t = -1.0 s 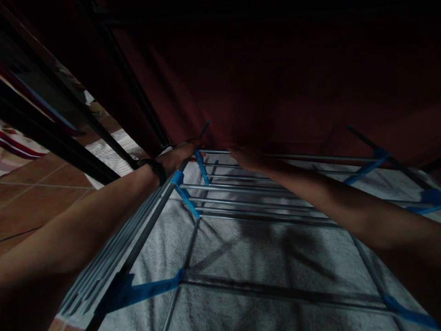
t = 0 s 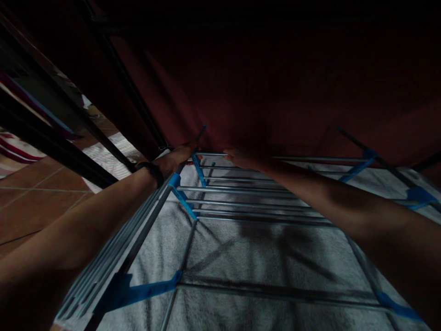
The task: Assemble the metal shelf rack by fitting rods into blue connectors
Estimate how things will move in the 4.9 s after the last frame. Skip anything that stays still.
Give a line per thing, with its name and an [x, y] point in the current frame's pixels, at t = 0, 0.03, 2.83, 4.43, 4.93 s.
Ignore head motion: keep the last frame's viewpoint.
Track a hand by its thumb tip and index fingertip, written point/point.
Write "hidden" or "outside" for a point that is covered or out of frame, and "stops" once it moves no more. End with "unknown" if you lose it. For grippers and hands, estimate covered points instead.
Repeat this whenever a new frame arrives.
metal shelf rack with blue connectors: [276, 217] [276, 217] [271, 225] [269, 221] [278, 229]
left hand: [198, 146]/[200, 150] [198, 146]/[200, 150] [323, 195]/[318, 192] [181, 220]/[175, 210] [190, 203]/[189, 200]
right hand: [225, 157]/[223, 157] [225, 157]/[223, 157] [411, 187]/[402, 193] [401, 193]/[396, 193] [411, 194]/[407, 195]

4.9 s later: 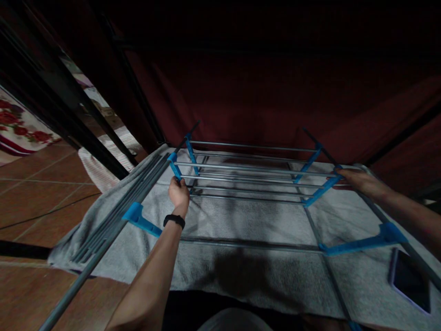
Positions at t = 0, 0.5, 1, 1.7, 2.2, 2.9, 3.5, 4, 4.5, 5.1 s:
left hand: [183, 181]/[182, 180] [189, 182]/[189, 181] [186, 181]/[186, 180] [187, 184]/[185, 180] [209, 219]/[211, 209] [225, 244]/[230, 238] [225, 244]/[231, 237] [177, 260]/[172, 256] [172, 225]/[173, 224] [178, 225]/[174, 219]
right hand: [335, 172]/[333, 173] [341, 173]/[340, 175] [336, 170]/[333, 172] [336, 165]/[336, 174] [324, 153]/[328, 146] [273, 249]/[264, 235] [272, 248]/[263, 240] [273, 250]/[265, 242] [271, 246]/[263, 238] [269, 242]/[264, 235]

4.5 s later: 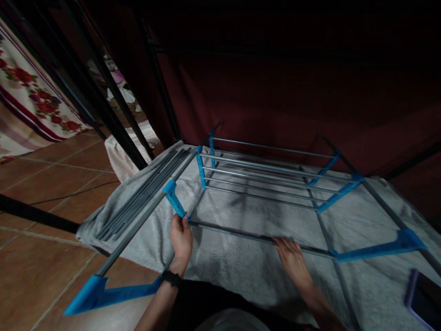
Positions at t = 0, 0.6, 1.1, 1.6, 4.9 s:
left hand: [186, 216]/[186, 215] [190, 216]/[187, 211] [180, 308]/[192, 306] [123, 235]/[127, 227] unknown
right hand: [278, 249]/[271, 240] [277, 245]/[272, 238] [277, 248]/[274, 237] [264, 268]/[261, 251] [265, 262]/[258, 250]

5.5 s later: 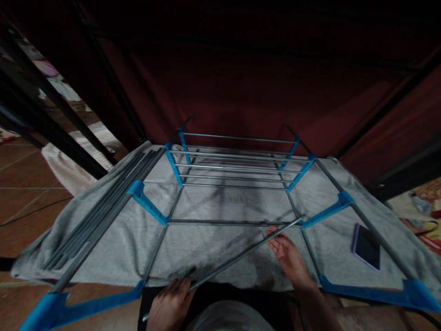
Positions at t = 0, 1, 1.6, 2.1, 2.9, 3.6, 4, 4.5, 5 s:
gray metal rod: [231, 263] [229, 240] [229, 236] [236, 233] [240, 221] stops
left hand: [189, 286]/[190, 287] [187, 253]/[185, 250] [189, 247]/[189, 241] [194, 239]/[199, 238] [201, 221]/[205, 218] stops
right hand: [276, 237]/[274, 230] [281, 225]/[276, 224] [283, 224]/[278, 224] [275, 229]/[272, 231] [272, 221]/[271, 222] stops

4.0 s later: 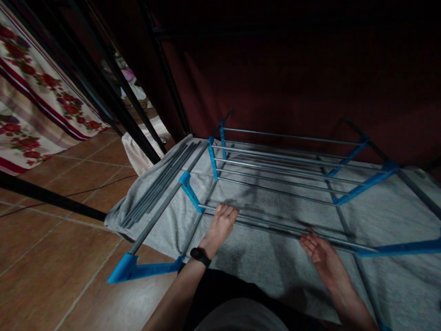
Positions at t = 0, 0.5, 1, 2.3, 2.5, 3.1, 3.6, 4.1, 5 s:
gray metal rod: [276, 225] [275, 226] [275, 226] [268, 221] [269, 221] [277, 226] stops
left hand: [235, 217]/[240, 216] [236, 216]/[240, 216] [236, 216]/[239, 217] [237, 216]/[241, 209] [235, 220]/[241, 208] [216, 267]/[226, 259] [164, 280]/[166, 280] [182, 272]/[182, 270] [185, 270]/[185, 261]
right hand: [314, 237]/[311, 237] [312, 237]/[310, 236] [314, 237]/[311, 237] [315, 237]/[311, 238] [311, 239]/[307, 237] [300, 247]/[296, 242] [293, 250]/[291, 244] [285, 249]/[284, 247] [270, 246]/[267, 243]

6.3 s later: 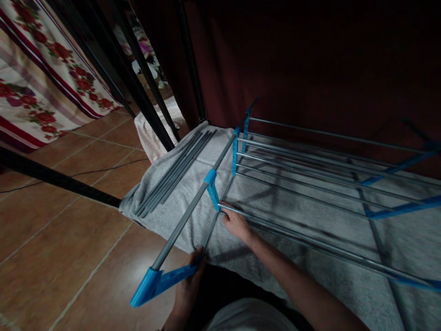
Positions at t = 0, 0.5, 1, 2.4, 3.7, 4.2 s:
left hand: [202, 263]/[202, 252] [203, 261]/[202, 252] [202, 257]/[201, 249] [165, 248]/[171, 240] [158, 201]/[162, 197] [159, 202]/[161, 199]
right hand: [225, 217]/[215, 205] [224, 216]/[214, 205] [226, 216]/[214, 203] [254, 248]/[240, 231] [258, 263]/[250, 245] [258, 262]/[249, 245]

